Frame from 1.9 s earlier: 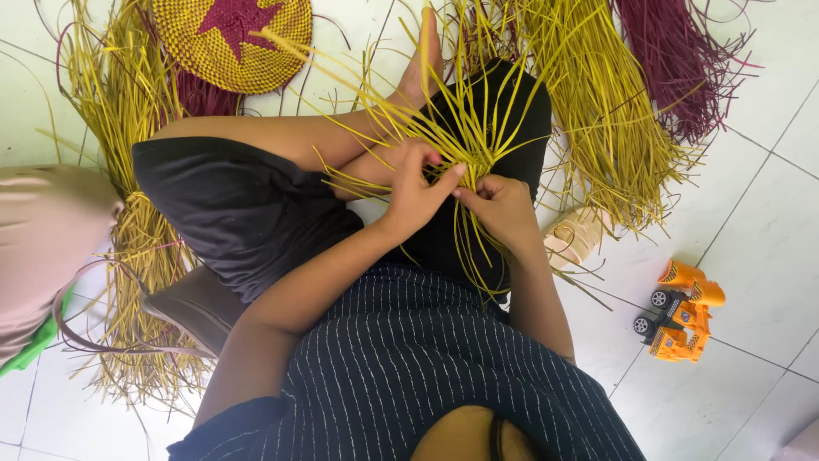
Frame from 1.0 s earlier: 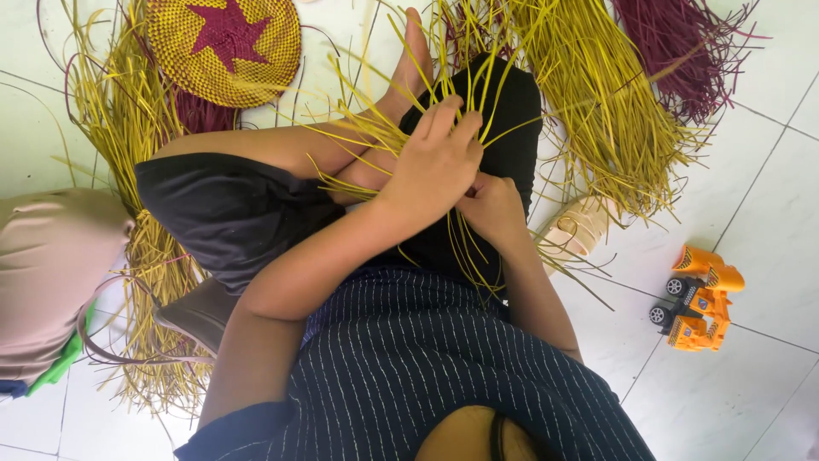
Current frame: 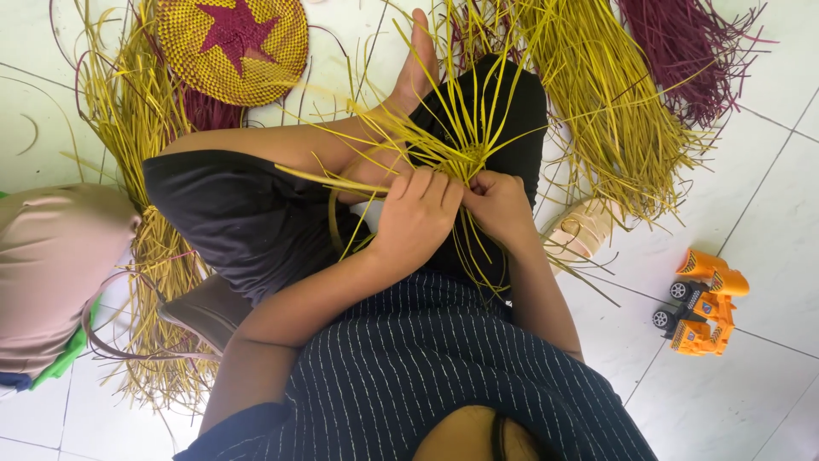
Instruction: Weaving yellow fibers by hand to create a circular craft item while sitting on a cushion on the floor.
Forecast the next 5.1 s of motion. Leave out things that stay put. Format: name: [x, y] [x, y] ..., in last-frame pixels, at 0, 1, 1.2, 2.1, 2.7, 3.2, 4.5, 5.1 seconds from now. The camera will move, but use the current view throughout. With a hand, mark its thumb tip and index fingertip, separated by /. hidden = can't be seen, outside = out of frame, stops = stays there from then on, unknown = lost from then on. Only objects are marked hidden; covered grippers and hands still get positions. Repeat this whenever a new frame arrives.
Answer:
yellow woven piece with radiating fibers: [471, 159] [472, 161] [469, 165] [472, 162] [484, 164] stops
left hand: [444, 186]/[448, 187] [460, 171]/[455, 168] [462, 173]/[453, 169] [464, 178]/[459, 176] [471, 169]/[472, 163] stops
right hand: [460, 186]/[475, 201] [488, 172]/[487, 159] [472, 173]/[472, 170] [460, 178]/[456, 169] [449, 275]/[449, 274] [477, 192]/[483, 188] [481, 201]/[485, 198] [482, 196]/[484, 195]

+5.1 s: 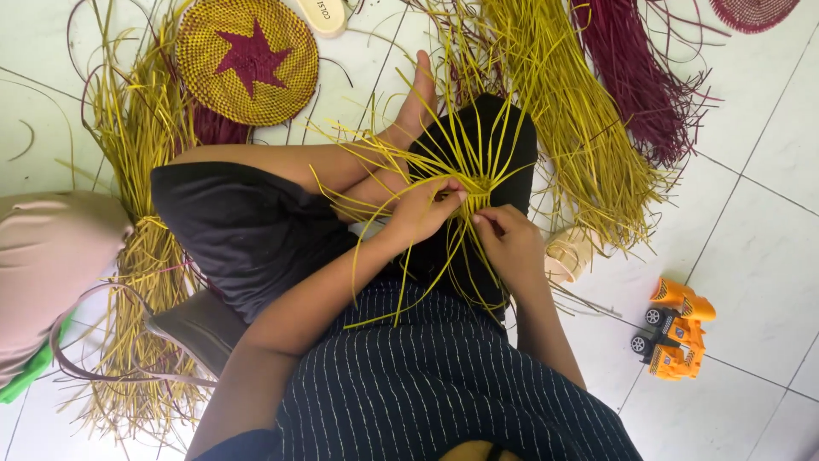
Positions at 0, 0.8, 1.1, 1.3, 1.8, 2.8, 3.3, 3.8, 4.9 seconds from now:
left hand: [466, 195]/[466, 191] [469, 200]/[468, 196] [468, 202]/[458, 200] [467, 199]/[468, 200] [464, 207]/[465, 207] [469, 195]/[458, 204] [463, 199]/[462, 192] [462, 199]/[463, 193] [463, 204]/[466, 210]
right hand: [476, 217]/[477, 215] [477, 216]/[467, 197] [486, 219]/[480, 207] [466, 201]/[466, 190] [458, 205]/[457, 193] [489, 207]/[490, 207] [479, 214]/[483, 212] [476, 215]/[479, 216] [470, 205]/[473, 205]

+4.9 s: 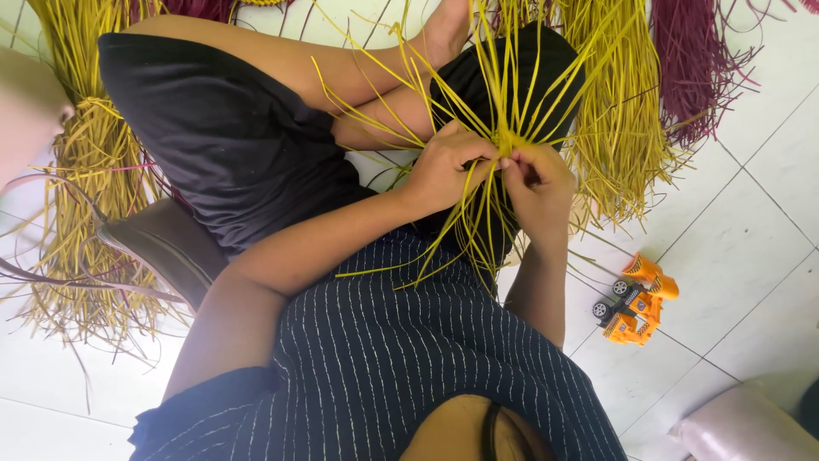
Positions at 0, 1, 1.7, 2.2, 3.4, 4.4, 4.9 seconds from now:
yellow woven piece with radiating fibers: [507, 141] [506, 147] [512, 130] [514, 130] [511, 132] [514, 135] [520, 127]
left hand: [500, 156]/[501, 164] [497, 156]/[494, 152] [504, 142]/[499, 141] [502, 137]/[503, 141] [505, 148]/[503, 151] [509, 140]/[508, 144] [522, 130]/[519, 146]
right hand: [502, 157]/[506, 158] [502, 179]/[497, 179] [510, 173]/[513, 172] [505, 178]/[504, 174] [511, 148]/[511, 148] [499, 182]/[494, 184] [519, 157]/[524, 159]

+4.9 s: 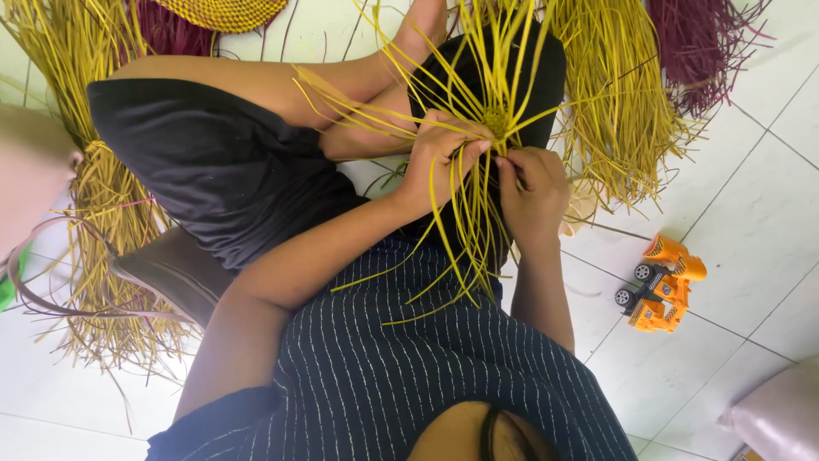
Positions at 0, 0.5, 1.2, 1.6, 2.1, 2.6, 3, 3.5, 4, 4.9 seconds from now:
left hand: [490, 129]/[491, 145] [483, 128]/[486, 141] [484, 137]/[482, 144] [487, 144]/[488, 152] [496, 153]/[475, 171] [494, 148]/[491, 152] [494, 141]/[493, 141] [481, 133]/[480, 137] [484, 141]/[484, 146] [484, 134]/[486, 130]
right hand: [502, 153]/[506, 154] [498, 162]/[502, 166] [497, 159]/[502, 158] [494, 175]/[491, 170] [489, 150]/[481, 138] [496, 186]/[483, 186] [492, 163]/[500, 164] [492, 170]/[498, 171] [497, 167]/[490, 151] [488, 190]/[482, 195]

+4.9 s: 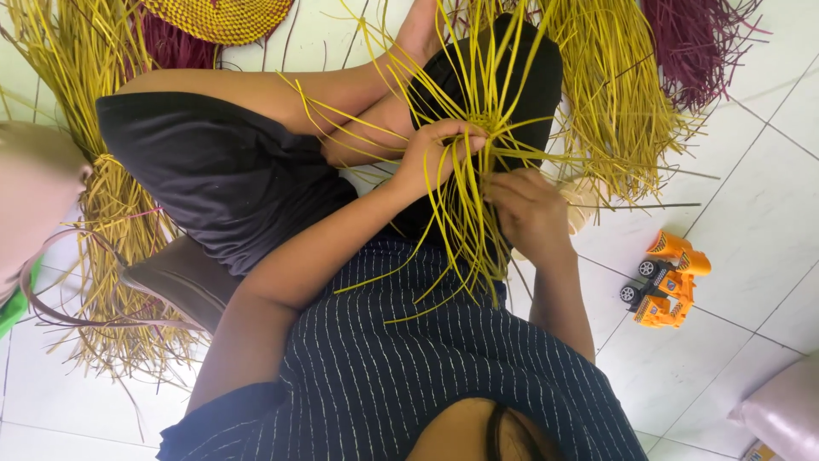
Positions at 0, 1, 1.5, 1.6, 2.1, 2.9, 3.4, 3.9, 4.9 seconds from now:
yellow woven piece with radiating fibers: [485, 125] [489, 130] [490, 128] [489, 129] [480, 127] [479, 129] [475, 120] [480, 126] [483, 109]
left hand: [483, 134]/[484, 130] [486, 148]/[483, 141] [483, 140]/[485, 140] [483, 140]/[481, 136] [479, 130]/[475, 125] [475, 138]/[471, 139] [468, 132]/[465, 131] [475, 138]/[470, 136] [449, 128]/[457, 82]
right hand: [488, 188]/[483, 193] [501, 163]/[492, 146] [489, 176]/[496, 182] [482, 172]/[489, 179] [429, 181]/[442, 156] [596, 280]/[589, 264] [429, 189]/[458, 131] [448, 173]/[453, 161] [460, 148]/[463, 163]

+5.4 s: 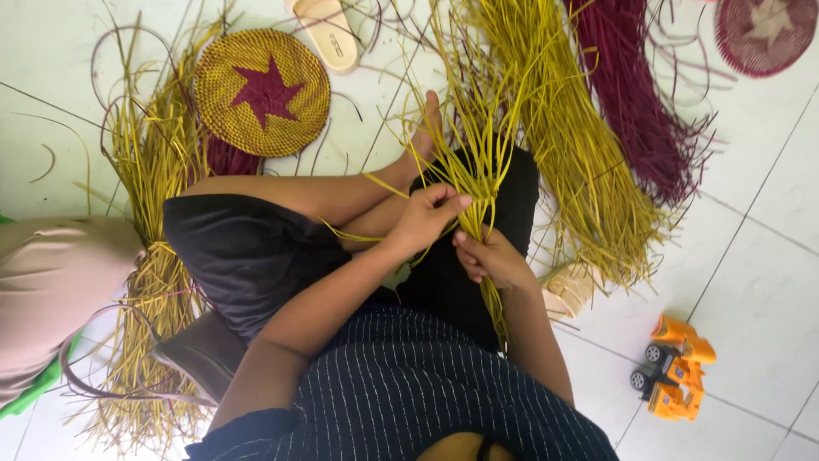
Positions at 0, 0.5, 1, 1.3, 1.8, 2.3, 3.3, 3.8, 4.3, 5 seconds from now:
yellow woven piece with radiating fibers: [481, 192] [477, 196] [493, 221] [499, 217] [497, 214] [501, 217] [496, 220] stops
single yellow fiber strand: hidden hidden hidden hidden hidden hidden hidden hidden [722, 150] [647, 179]
left hand: [468, 199]/[461, 205] [468, 191]/[468, 198] [498, 222]/[491, 226] [495, 226]/[486, 227] [488, 221]/[479, 220] [493, 221]/[492, 226] [498, 228]/[494, 233] [494, 222]/[493, 231] [496, 214]/[489, 228] [427, 335]/[448, 323]
right hand: [456, 231]/[461, 247] [454, 245]/[455, 245] [524, 330]/[534, 312] [596, 356]/[598, 288] [590, 195]/[593, 192] [520, 260]/[523, 234] [634, 174]/[628, 174] [582, 174]/[585, 173] [590, 234]/[592, 234] [500, 232]/[502, 232]

